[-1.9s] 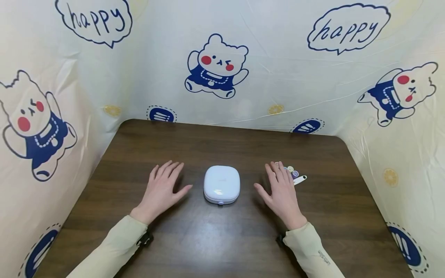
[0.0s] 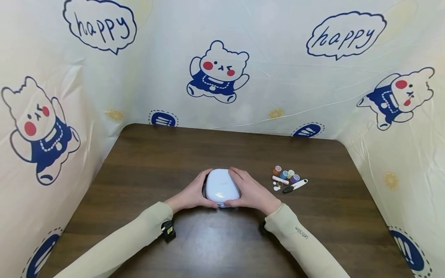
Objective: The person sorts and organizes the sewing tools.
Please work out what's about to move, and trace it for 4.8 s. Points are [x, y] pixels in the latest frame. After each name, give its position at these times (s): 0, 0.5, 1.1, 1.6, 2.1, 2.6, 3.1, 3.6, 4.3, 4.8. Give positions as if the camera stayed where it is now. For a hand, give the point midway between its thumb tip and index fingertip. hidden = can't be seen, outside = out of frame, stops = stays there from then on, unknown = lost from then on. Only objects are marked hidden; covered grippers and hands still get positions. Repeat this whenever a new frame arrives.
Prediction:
right hand: [220, 187] [220, 187] [220, 187] [219, 186] [221, 184] [226, 182] [226, 176] [231, 163] [234, 152] [235, 150]

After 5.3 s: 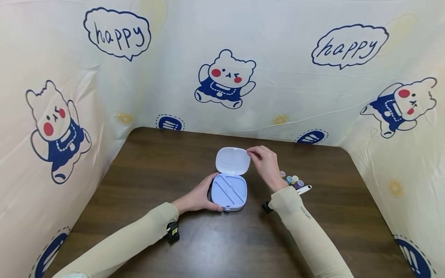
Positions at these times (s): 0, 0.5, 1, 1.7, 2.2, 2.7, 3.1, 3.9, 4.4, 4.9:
right hand: [241, 153] [242, 152] [242, 151] [243, 167] [235, 183] [228, 194] [227, 197] [227, 195] stops

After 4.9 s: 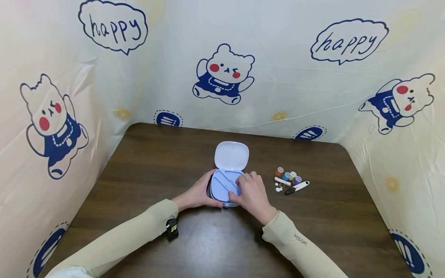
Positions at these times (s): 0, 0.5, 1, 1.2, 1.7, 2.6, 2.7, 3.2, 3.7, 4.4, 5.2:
lavender divider tray: [228, 185] [234, 183] [241, 183] [245, 184] [255, 183] [284, 178] [288, 176] [299, 173] [309, 171] [319, 171] [316, 172]
right hand: [227, 189] [232, 187] [240, 187] [243, 188] [254, 187] [283, 182] [286, 182] [298, 178] [308, 176] [319, 176] [315, 176]

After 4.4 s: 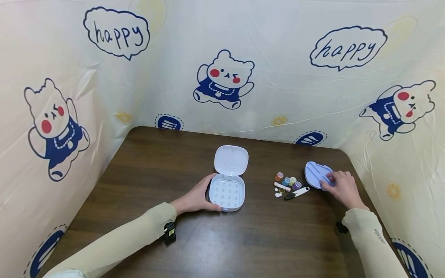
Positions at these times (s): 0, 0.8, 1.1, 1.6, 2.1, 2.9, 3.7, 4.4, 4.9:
right hand: [320, 181] [316, 181] [316, 181] [315, 182] [317, 180] [306, 183] [296, 185] stops

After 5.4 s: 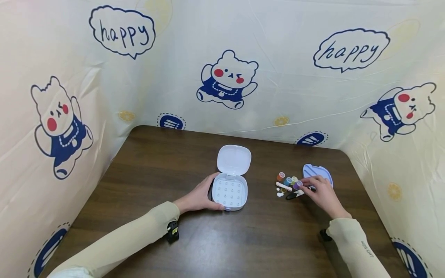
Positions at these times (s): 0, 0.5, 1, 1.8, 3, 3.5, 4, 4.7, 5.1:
purple thread spool: [298, 185] [292, 185] [283, 184] [270, 181] [249, 179] [243, 181] [241, 183] stops
right hand: [295, 186] [288, 186] [280, 185] [267, 182] [244, 180] [239, 181] [236, 183] stops

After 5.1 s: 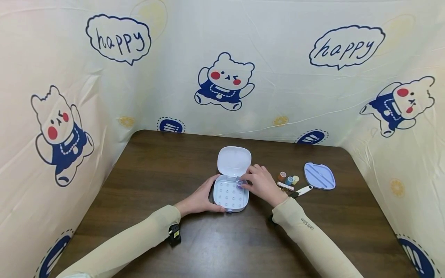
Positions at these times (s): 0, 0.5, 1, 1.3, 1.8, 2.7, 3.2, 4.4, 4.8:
right hand: [234, 185] [234, 185] [234, 185] [237, 184] [250, 179] [276, 179] [286, 178] [290, 178] [291, 180]

